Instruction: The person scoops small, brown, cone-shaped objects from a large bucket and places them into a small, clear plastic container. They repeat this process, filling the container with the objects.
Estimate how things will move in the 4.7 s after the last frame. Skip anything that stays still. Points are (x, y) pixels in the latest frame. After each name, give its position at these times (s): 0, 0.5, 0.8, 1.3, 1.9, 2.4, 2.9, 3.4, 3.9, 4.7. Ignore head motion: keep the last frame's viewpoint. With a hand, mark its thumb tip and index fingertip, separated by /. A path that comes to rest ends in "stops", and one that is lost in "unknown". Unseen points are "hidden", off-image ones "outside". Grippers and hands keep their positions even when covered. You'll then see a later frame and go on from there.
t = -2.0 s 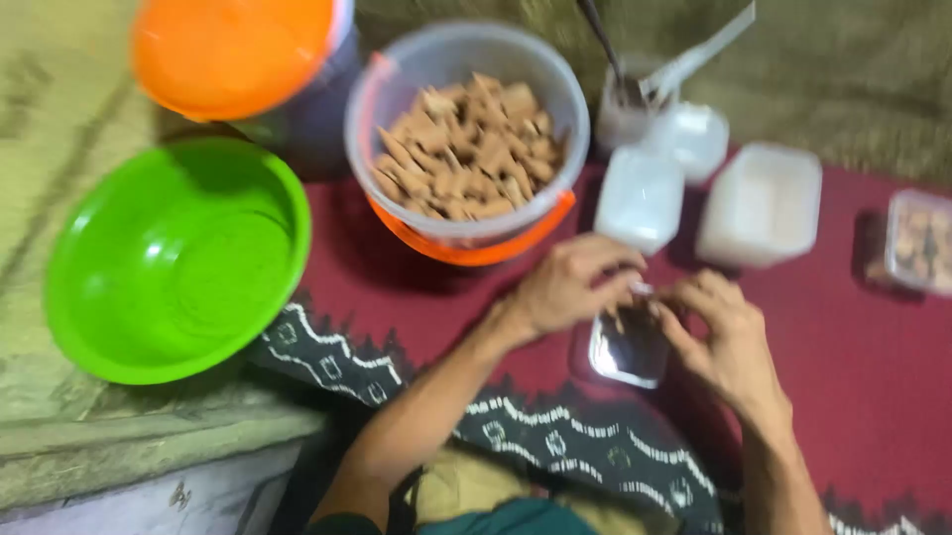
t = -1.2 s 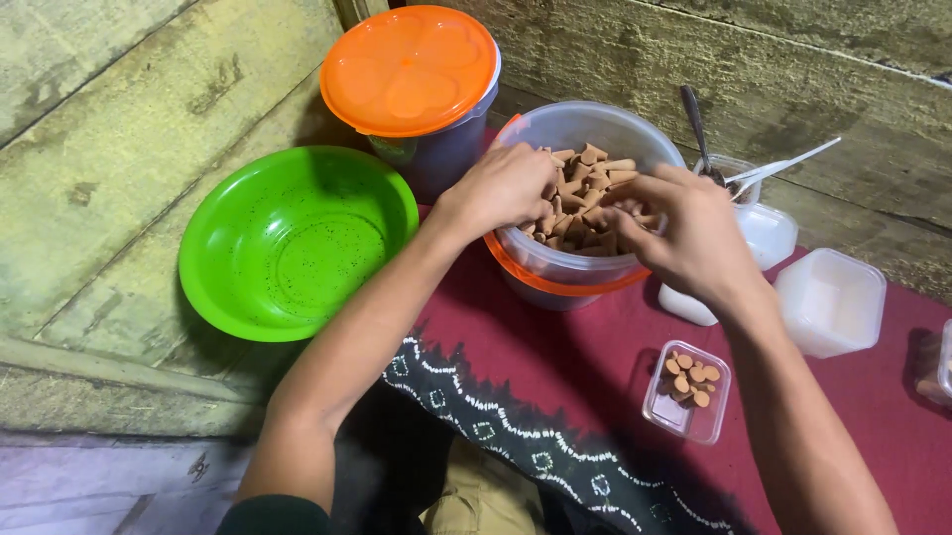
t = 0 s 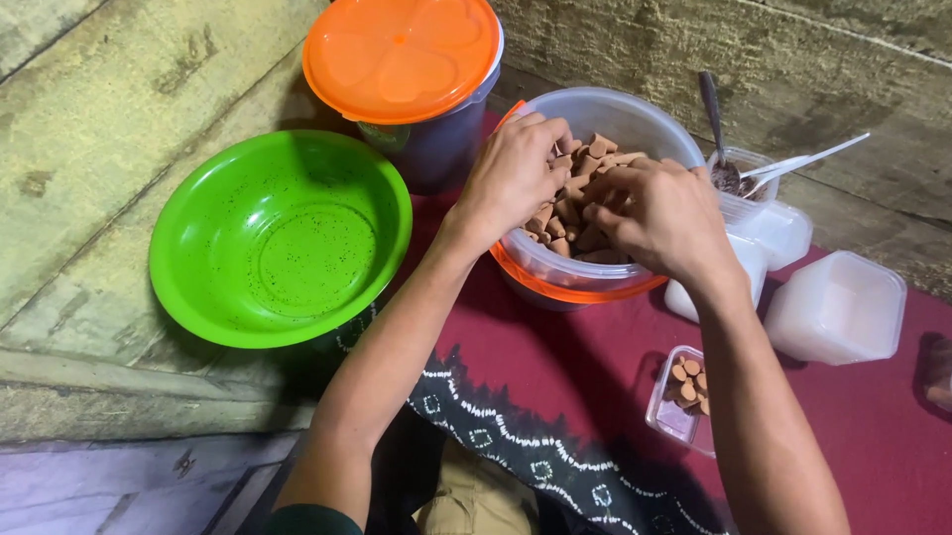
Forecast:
brown incense cone: hidden hidden hidden (561, 146) (757, 364) (719, 385) (718, 378) (714, 377) (708, 383) (694, 392)
left hand: (563, 171)/(566, 155) (551, 161)/(567, 157) (564, 157)/(573, 151) (569, 137)/(547, 153) (740, 361)/(750, 354) (705, 381)/(713, 375) (706, 372)/(726, 367) (702, 375)/(711, 365) (706, 389)/(719, 373) (689, 386)/(700, 383)
right hand: (597, 208)/(597, 198) (585, 217)/(601, 204) (577, 200)/(566, 178) (591, 197)/(600, 196) (729, 368)/(734, 359) (741, 391)/(743, 381) (702, 397)/(716, 386) (716, 387)/(724, 381) (712, 389)/(715, 383) (684, 403)/(704, 394)

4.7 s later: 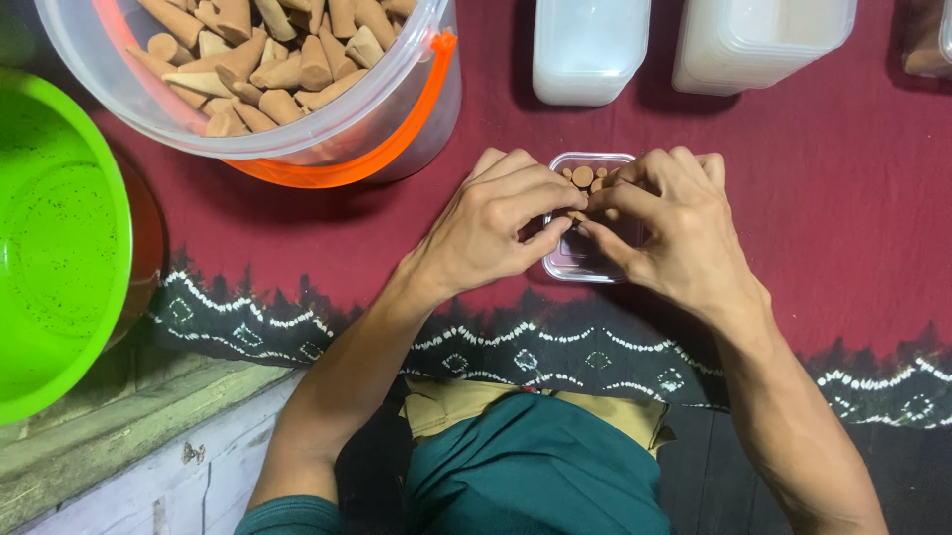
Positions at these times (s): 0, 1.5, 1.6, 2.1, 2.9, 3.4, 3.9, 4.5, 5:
left hand: (570, 212)/(580, 203) (560, 212)/(581, 190) (558, 212)/(582, 187) (558, 206)/(576, 184) (565, 218)/(560, 205) (570, 219)/(559, 207) (547, 179)/(565, 155) (566, 180)/(568, 169) (552, 171)/(578, 152)
right hand: (580, 227)/(603, 205) (581, 225)/(603, 201) (580, 223)/(603, 201) (582, 224)/(594, 192) (582, 224)/(600, 195) (582, 230)/(590, 195) (643, 188)/(643, 169) (662, 179)/(623, 167) (678, 175)/(630, 166)

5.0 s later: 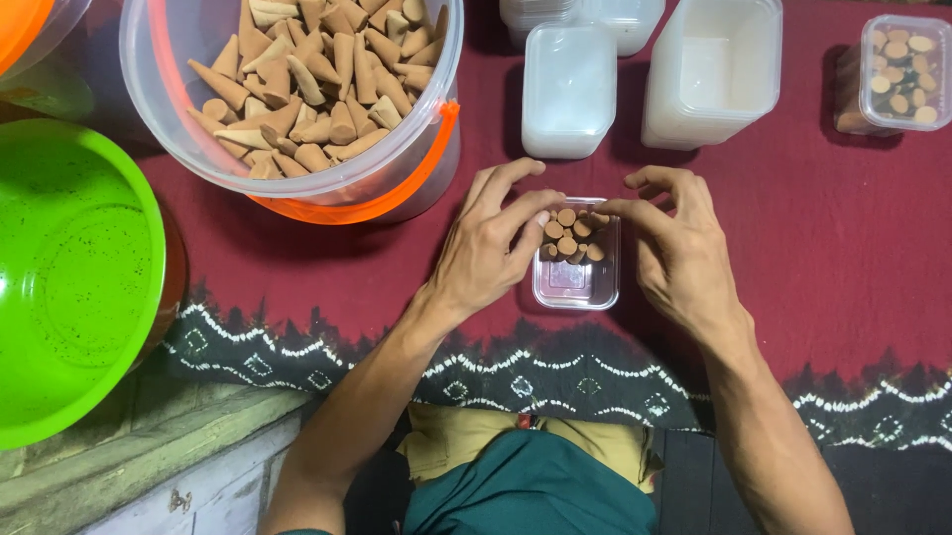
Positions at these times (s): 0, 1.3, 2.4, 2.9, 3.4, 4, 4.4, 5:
left hand: (540, 214)/(562, 198) (540, 217)/(548, 212) (539, 215)/(548, 209) (539, 216)/(548, 210) (541, 218)/(548, 208) (412, 239)/(418, 214) (184, 18)/(199, 7) (279, 67)/(269, 88)
right hand: (648, 217)/(607, 210) (613, 225)/(567, 238) (602, 254)/(572, 247) (617, 249)/(594, 253) (616, 248)/(613, 249) (609, 213)/(587, 210) (355, 66)/(321, 53) (345, 94)/(352, 101)

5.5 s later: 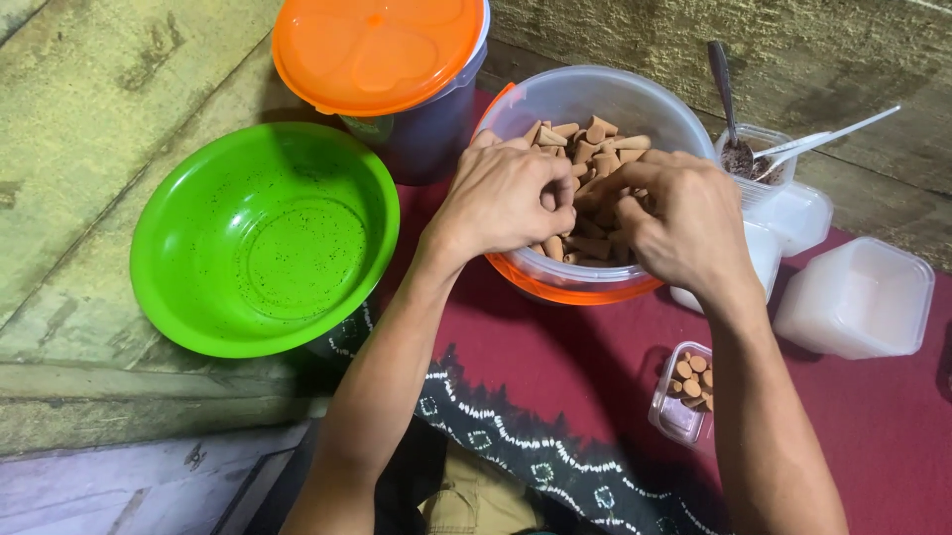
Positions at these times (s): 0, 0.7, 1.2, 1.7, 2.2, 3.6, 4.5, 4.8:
brown incense cone: hidden hidden hidden hidden (559, 101) (559, 107) (563, 130) (563, 130)
left hand: (577, 213)/(557, 212) (554, 173)/(564, 165) (536, 137)/(567, 145) (579, 140)/(570, 141) (546, 102)/(560, 95) (553, 109)/(564, 92) (544, 125)/(562, 116) (530, 127)/(559, 122)
right hand: (620, 200)/(611, 204) (647, 166)/(628, 142) (643, 145)/(603, 129) (649, 143)/(616, 159) (655, 164)/(601, 159) (617, 162)/(605, 150) (646, 174)/(576, 155) (653, 176)/(576, 167)

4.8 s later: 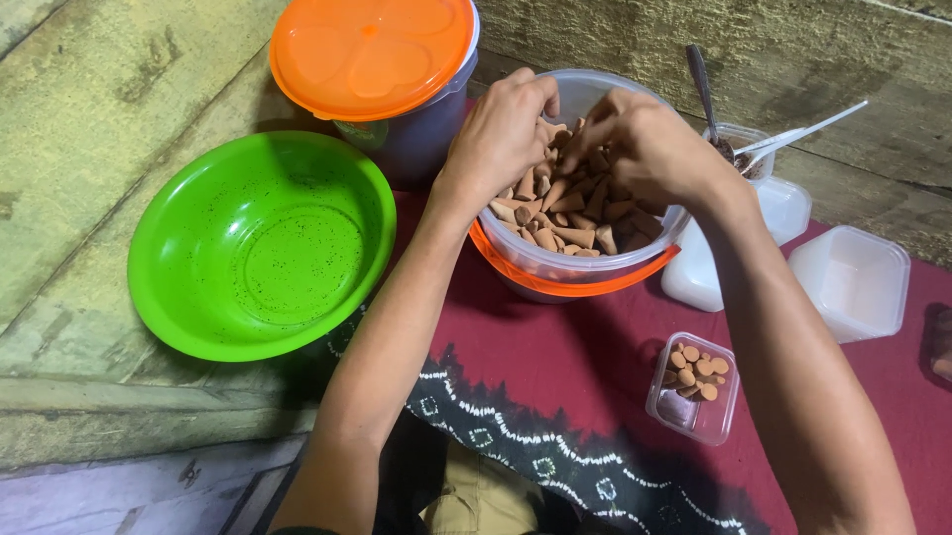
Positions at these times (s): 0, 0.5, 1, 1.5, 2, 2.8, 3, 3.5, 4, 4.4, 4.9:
brown incense cone: (552, 129) (552, 130) (552, 131) (552, 132) (549, 130) (659, 181) (743, 367) (722, 355) (714, 361) stops
brown incense cone: hidden hidden hidden hidden (603, 135) (809, 283) (790, 335) (752, 366) (729, 392) (707, 409) (701, 402)
left hand: (520, 128)/(547, 122) (541, 144)/(552, 142) (526, 141)/(543, 144) (564, 131)/(537, 122) (544, 127)/(545, 115) (646, 176)/(653, 163) (722, 365)/(750, 365) (708, 344)/(730, 343) (706, 351)/(716, 348) stops
right hand: (638, 171)/(566, 164) (606, 159)/(597, 152) (599, 159)/(573, 113) (598, 141)/(578, 126) (606, 137)/(587, 123) (805, 296)/(827, 262) (789, 348)/(805, 321) (752, 376)/(761, 355) (740, 394)/(742, 381) (714, 417)/(713, 403) (703, 418)/(716, 403)

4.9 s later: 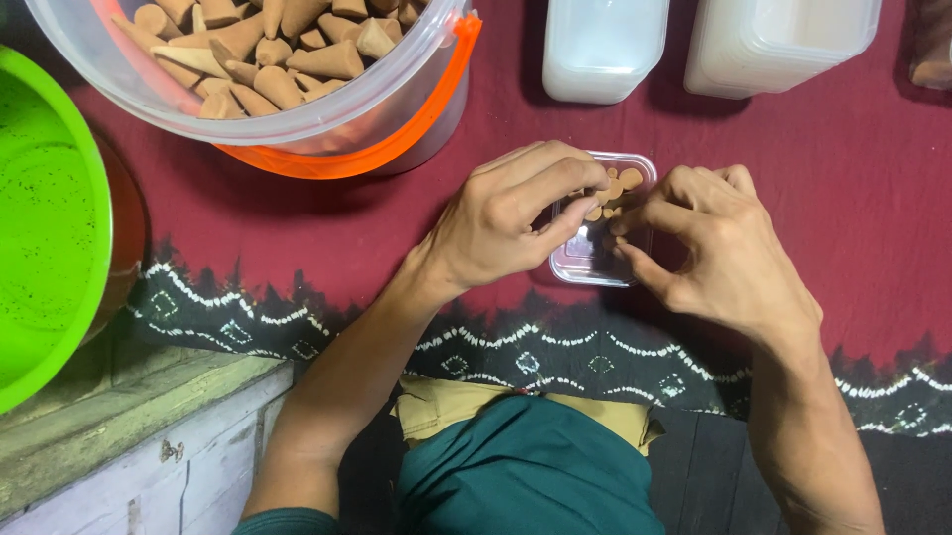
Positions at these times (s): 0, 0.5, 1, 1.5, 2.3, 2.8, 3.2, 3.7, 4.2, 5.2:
brown incense cone: (598, 196) (598, 196) (597, 193) (595, 193) (596, 192) (595, 191) (595, 193) (597, 193) (603, 203) (623, 217)
left hand: (591, 187)/(600, 183) (591, 187)/(600, 183) (592, 184)/(597, 181) (593, 183)/(597, 179) (593, 183)/(597, 179) (590, 180)/(597, 178) (597, 183)/(605, 180) (593, 184)/(602, 182) (606, 204)/(606, 185) (613, 214)/(616, 199)
right hand: (621, 254)/(634, 229) (621, 255)/(640, 230) (621, 258)/(636, 228) (623, 258)/(636, 231) (620, 262)/(632, 235) (604, 246)/(652, 151) (609, 258)/(629, 138) (614, 253)/(631, 140) (631, 229)/(644, 160) (632, 222)/(640, 208)

